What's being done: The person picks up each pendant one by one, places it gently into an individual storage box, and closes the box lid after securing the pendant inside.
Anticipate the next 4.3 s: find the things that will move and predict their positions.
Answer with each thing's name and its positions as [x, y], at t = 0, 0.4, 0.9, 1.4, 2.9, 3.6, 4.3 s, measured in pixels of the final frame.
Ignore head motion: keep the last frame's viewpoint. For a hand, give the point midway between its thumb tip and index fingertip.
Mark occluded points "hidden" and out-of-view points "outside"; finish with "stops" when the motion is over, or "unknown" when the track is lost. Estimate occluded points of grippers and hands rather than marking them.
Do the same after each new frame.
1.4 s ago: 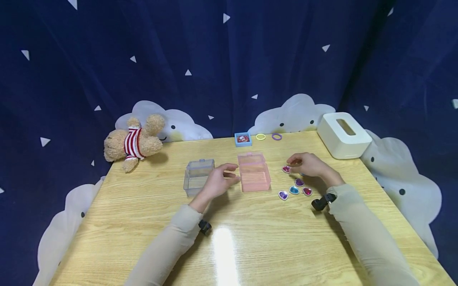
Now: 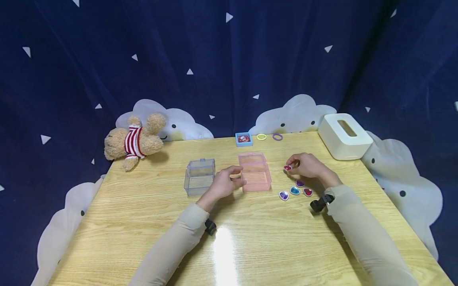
magenta heart pendant: [288, 168] [285, 166] [274, 163] [262, 168] [257, 180] stops
right hand: [289, 169] [287, 167] [276, 166] [265, 170] [259, 177] [270, 163] [296, 164]

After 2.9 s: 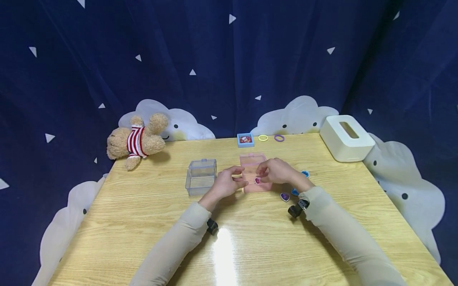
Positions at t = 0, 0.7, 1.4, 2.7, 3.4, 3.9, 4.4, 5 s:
blue heart pendant: [306, 173] [306, 173] [306, 173] [304, 172] [291, 163] [270, 165] [260, 172] [258, 177]
right hand: [260, 178] [271, 164] [298, 165] [304, 173] [292, 164] [271, 167] [261, 174] [260, 178]

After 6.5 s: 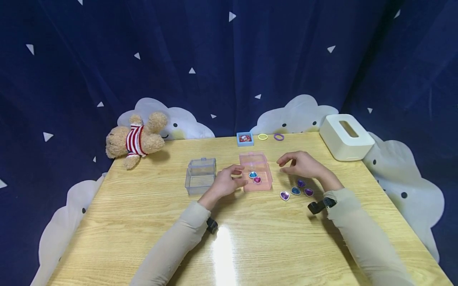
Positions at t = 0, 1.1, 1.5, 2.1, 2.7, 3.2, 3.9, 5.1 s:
purple heart pendant: [301, 184] [300, 182] [300, 181] [289, 170] [266, 167] [262, 171] [263, 175] [263, 176]
right hand: [281, 167] [300, 182] [300, 182] [289, 171] [267, 169] [262, 173] [262, 176] [274, 169]

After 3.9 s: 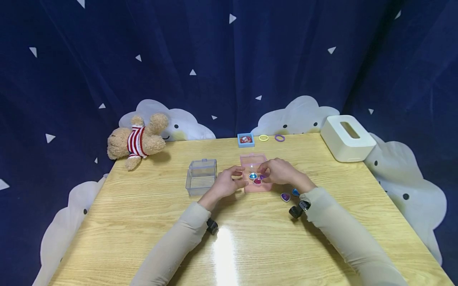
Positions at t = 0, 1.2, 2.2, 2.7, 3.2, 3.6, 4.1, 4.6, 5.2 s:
purple heart pendant: [286, 197] [286, 197] [286, 197] [286, 197] [285, 196] [284, 196] [284, 195] [283, 186] [263, 173]
left hand: [248, 175] [237, 171] [199, 168] [190, 173] [193, 177] stops
right hand: [263, 178] [275, 170] [285, 185] [286, 194] [286, 198] [287, 198] [286, 198] [284, 189] [265, 175]

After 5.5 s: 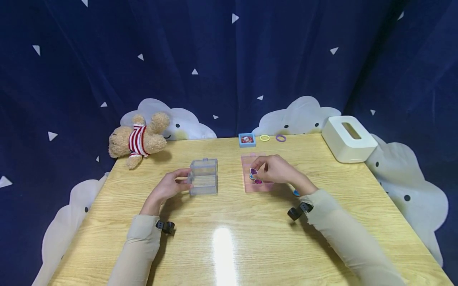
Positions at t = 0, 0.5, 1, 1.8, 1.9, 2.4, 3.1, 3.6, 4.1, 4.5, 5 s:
purple heart pendant: [253, 171] [232, 173] [217, 174] [209, 179] [208, 180] [207, 181] [209, 186] stops
right hand: [255, 173] [234, 174] [219, 175] [209, 180] [209, 180] [209, 183] [208, 182] [211, 176] [225, 170] [244, 166] [266, 169]

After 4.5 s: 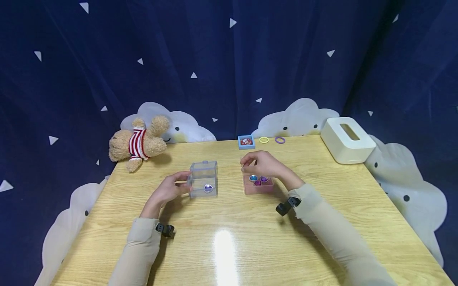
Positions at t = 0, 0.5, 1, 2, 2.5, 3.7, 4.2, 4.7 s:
blue heart pendant: [297, 193] [297, 193] [297, 193] [297, 193] [296, 192] [286, 178] [262, 169] [236, 169]
right hand: [243, 168] [265, 171] [283, 178] [298, 194] [298, 194] [288, 179] [265, 172] [238, 171]

